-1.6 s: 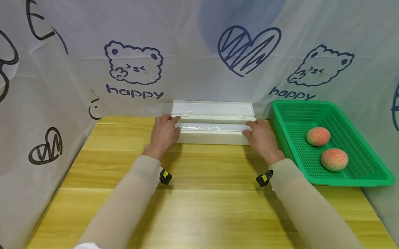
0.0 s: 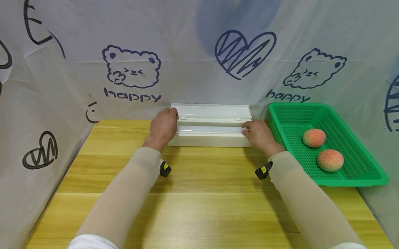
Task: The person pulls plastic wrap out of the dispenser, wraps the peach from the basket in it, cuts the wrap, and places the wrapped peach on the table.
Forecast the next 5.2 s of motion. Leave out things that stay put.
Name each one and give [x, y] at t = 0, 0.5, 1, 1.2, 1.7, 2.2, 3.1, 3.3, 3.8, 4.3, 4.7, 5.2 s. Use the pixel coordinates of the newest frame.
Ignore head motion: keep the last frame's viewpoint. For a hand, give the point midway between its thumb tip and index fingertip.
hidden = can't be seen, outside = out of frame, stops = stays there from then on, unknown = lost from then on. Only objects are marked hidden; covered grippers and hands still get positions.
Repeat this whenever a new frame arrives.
clear plastic wrap: [210, 128] [209, 128] [209, 127] [210, 126] [212, 123] [212, 118] [215, 117] [215, 117] [216, 118] [218, 119] [219, 123] [221, 125]
left hand: [176, 118] [176, 116] [176, 116] [176, 115] [175, 114] [173, 108] [171, 103] [170, 104] [170, 102] [167, 104] [163, 113] [156, 119]
right hand: [239, 128] [228, 127] [235, 132] [240, 132] [244, 118] [250, 108] [261, 103] [264, 104] [273, 102] [283, 106] [292, 114] [305, 124]

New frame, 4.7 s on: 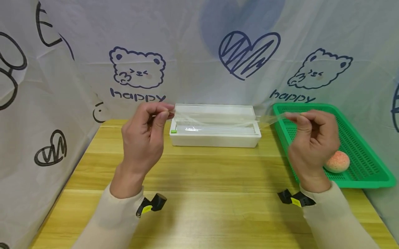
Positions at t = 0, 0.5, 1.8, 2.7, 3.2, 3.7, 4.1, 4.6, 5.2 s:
clear plastic wrap: [222, 122] [224, 124] [221, 191] [216, 192] stops
left hand: [168, 113] [160, 118] [166, 232] [168, 247] [166, 247] [168, 246] [171, 246] [170, 240] [171, 242]
right hand: [295, 114] [309, 124] [281, 238] [262, 248] outside outside [258, 244] [267, 244] [254, 232]

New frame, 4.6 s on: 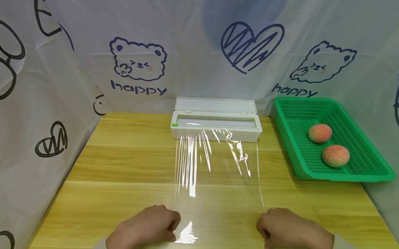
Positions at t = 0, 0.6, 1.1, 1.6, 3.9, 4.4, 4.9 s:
peach: [336, 156] [336, 156] [336, 156] [336, 156] [335, 159] [334, 159] [314, 151]
left hand: [170, 229] [171, 231] [178, 208] [173, 213] [186, 220] stops
right hand: [265, 235] [253, 223] [253, 223] [250, 215] [327, 145] [327, 147] unknown

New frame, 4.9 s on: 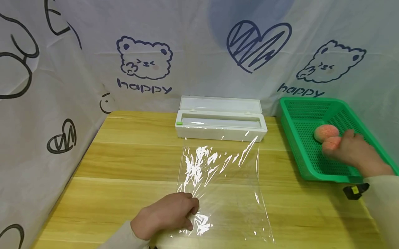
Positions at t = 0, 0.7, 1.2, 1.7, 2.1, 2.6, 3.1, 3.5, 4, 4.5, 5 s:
clear plastic wrap: [221, 183] [220, 183] [220, 182] [220, 182] [220, 182] [219, 178] [220, 171] stops
peach: [319, 152] [283, 138] [226, 198] [222, 209] [221, 210] [221, 208] [217, 205] [216, 204] [217, 204] stops
left hand: [190, 217] [191, 218] [191, 218] [191, 218] [189, 229] [193, 221] [196, 207] [197, 207] [206, 197] [197, 205] [212, 202]

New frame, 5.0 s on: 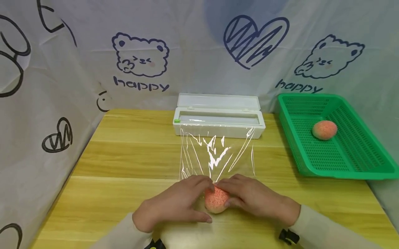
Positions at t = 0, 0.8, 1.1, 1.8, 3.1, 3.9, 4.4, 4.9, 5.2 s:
clear plastic wrap: [218, 165] [218, 159] [218, 158] [218, 155] [218, 151] [218, 147] [218, 144] stops
peach: [216, 199] [217, 193] [216, 190] [218, 185] [217, 172] [218, 166] [218, 160] [217, 157] [216, 155]
left hand: [211, 199] [216, 184] [214, 180] [217, 185] [215, 167] [214, 164] [215, 156] [214, 151] [212, 148]
right hand: [215, 191] [219, 188] [215, 190] [218, 182] [217, 170] [218, 161] [219, 164] [217, 157] [217, 154]

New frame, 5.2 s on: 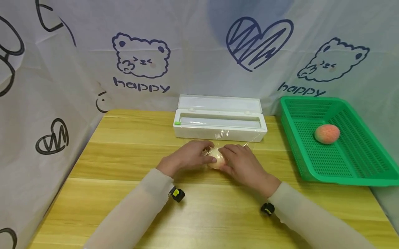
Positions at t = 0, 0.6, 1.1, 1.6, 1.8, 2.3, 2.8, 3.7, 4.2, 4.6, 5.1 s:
clear plastic wrap: [218, 145] [220, 143] [219, 141] [219, 140] [219, 139] [218, 139] [217, 140] [212, 142] stops
peach: [217, 158] [221, 153] [218, 147] [218, 144] [218, 144] [218, 144] [218, 144] [217, 146] stops
left hand: [213, 151] [217, 151] [217, 144] [217, 141] [218, 142] [215, 140] [210, 141] [181, 145] [178, 129] [178, 125] [180, 122]
right hand: [217, 157] [219, 147] [220, 137] [218, 144] [217, 143] [218, 141] [219, 140] [218, 144] [216, 144] stops

